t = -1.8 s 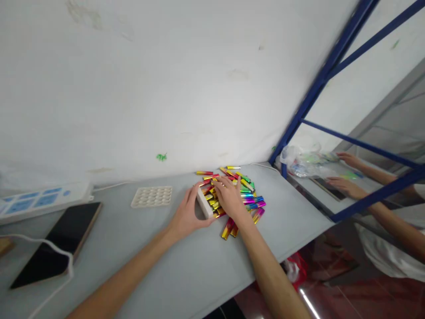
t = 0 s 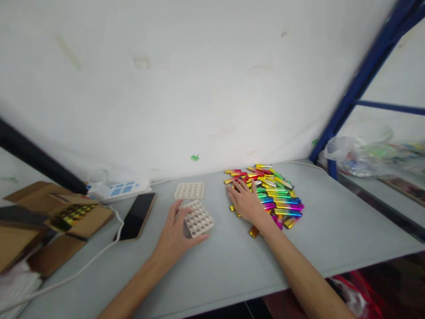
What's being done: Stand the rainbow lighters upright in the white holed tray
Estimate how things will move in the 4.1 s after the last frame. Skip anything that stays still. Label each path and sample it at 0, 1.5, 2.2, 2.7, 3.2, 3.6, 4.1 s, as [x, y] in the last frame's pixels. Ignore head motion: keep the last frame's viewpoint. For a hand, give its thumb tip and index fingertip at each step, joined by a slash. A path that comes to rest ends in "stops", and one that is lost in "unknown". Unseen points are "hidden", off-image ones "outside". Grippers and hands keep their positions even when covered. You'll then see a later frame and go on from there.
white holed tray: [198, 219] [195, 207] [203, 210] [204, 210] [208, 218] [208, 220] [207, 223]
second white holed tray: [190, 190] [190, 190] [197, 191] [199, 192] [204, 197] [205, 198] [203, 203]
left hand: [203, 233]/[192, 214] [199, 217]/[195, 198] [210, 221]/[202, 202] [210, 220]/[201, 201] [213, 227]/[204, 208] stops
right hand: [230, 194]/[226, 188] [229, 193]/[227, 188] [216, 206]/[212, 201] [220, 200]/[214, 195] [230, 198]/[226, 192] [234, 195]/[227, 190] [242, 182]/[239, 180]

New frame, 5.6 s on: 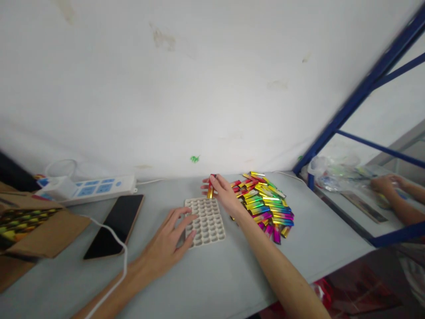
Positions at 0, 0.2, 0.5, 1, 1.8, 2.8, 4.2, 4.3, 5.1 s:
red-gold lighter: [211, 189] [207, 184] [210, 195] [210, 193] [190, 197] stops
red-gold lighter: hidden hidden hidden hidden hidden [232, 183] [215, 192] [215, 194] [205, 195]
left hand: [192, 231]/[198, 219] [192, 230]/[198, 218] [193, 231]/[199, 219] [193, 232]/[198, 219] [198, 246]/[201, 221] [197, 241]/[197, 218] [198, 242]/[198, 218] stops
right hand: [210, 178]/[208, 184] [205, 175]/[202, 181] [208, 183]/[211, 199] [212, 177]/[200, 193] [186, 196]/[187, 191] [237, 184]/[231, 184] [207, 184]/[211, 200] [205, 188]/[213, 204] [201, 193]/[200, 197]

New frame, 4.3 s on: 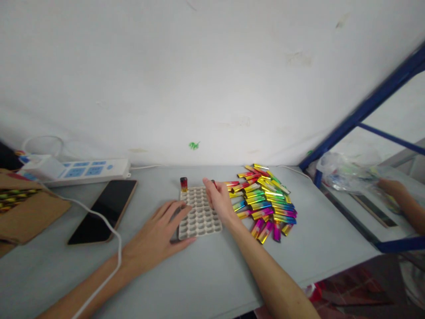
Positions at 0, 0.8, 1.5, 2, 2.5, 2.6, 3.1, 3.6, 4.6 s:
red-gold lighter: [213, 185] [201, 186] [188, 191] [186, 190] stops
red-gold lighter: hidden hidden hidden hidden [226, 182] [225, 183] [232, 174] [225, 178] [223, 186]
right hand: [202, 178]/[211, 196] [197, 183]/[197, 187] [188, 190]/[186, 187] [182, 191]/[188, 190] [226, 182]/[226, 179] [226, 183]/[226, 182] [229, 172]/[228, 173] [224, 170]/[222, 181] [227, 168]/[220, 192]

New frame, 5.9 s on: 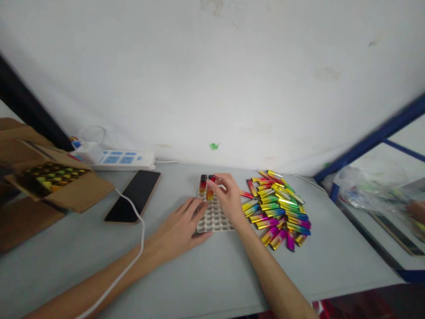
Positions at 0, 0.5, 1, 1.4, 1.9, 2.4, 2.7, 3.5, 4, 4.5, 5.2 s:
red-gold lighter: [252, 187] [252, 187] [252, 187] [252, 187] [247, 183] [232, 186] [231, 192] [209, 192] [207, 192] [207, 188] [207, 188]
red-gold lighter: [246, 194] [246, 194] [246, 194] [246, 194] [246, 194] [246, 194] [246, 194] [246, 194] [246, 194] [244, 193] [247, 181]
right hand: [209, 182]/[210, 178] [202, 188]/[204, 182] [201, 190]/[200, 185] [221, 183]/[221, 180] [247, 183]/[247, 183] [224, 180]/[225, 196] [224, 186]/[226, 201] [207, 193]/[207, 197] [202, 195]/[204, 194] [241, 192]/[245, 190] [241, 174]/[237, 181]

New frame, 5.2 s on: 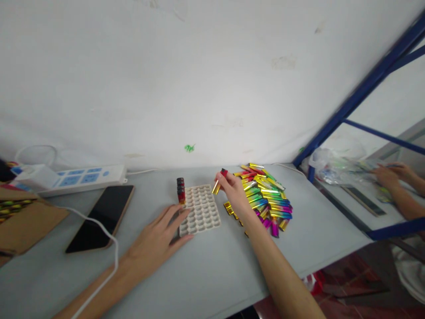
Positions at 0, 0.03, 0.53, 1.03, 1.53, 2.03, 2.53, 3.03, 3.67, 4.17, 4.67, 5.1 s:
red-gold lighter: [220, 182] [220, 181] [217, 185] [207, 187] [185, 199] [186, 200] [184, 198] stops
red-gold lighter: hidden hidden hidden hidden hidden hidden hidden hidden [247, 172] [245, 169] [246, 166] [227, 176]
left hand: [190, 233]/[191, 212] [190, 232]/[191, 212] [191, 231]/[192, 210] [191, 233]/[191, 211] [187, 234]/[189, 220] stops
right hand: [216, 174]/[216, 182] [217, 173]/[216, 181] [210, 179]/[215, 193] [202, 185]/[202, 189] [189, 197]/[190, 200] [184, 199]/[186, 201] [179, 204]/[185, 200] [179, 206]/[185, 201] [240, 176]/[248, 172] [237, 178]/[243, 168] [241, 166]/[241, 164] [219, 175]/[218, 175]

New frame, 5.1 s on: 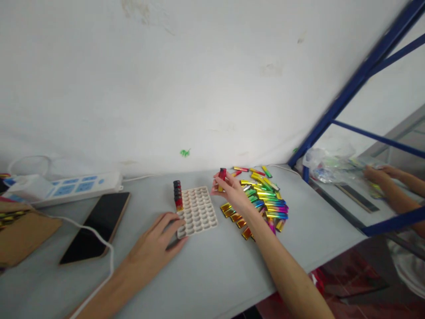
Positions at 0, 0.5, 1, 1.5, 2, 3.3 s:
red-gold lighter: [222, 179] [214, 184] [206, 189] [186, 207] [179, 208] [179, 209]
red-gold lighter: [236, 175] [236, 175] [236, 175] [236, 175] [236, 175] [228, 184]
left hand: [182, 234]/[187, 225] [183, 235]/[187, 225] [184, 235]/[182, 228] [185, 236]/[181, 235] [184, 237]/[183, 232] [183, 234]/[180, 236]

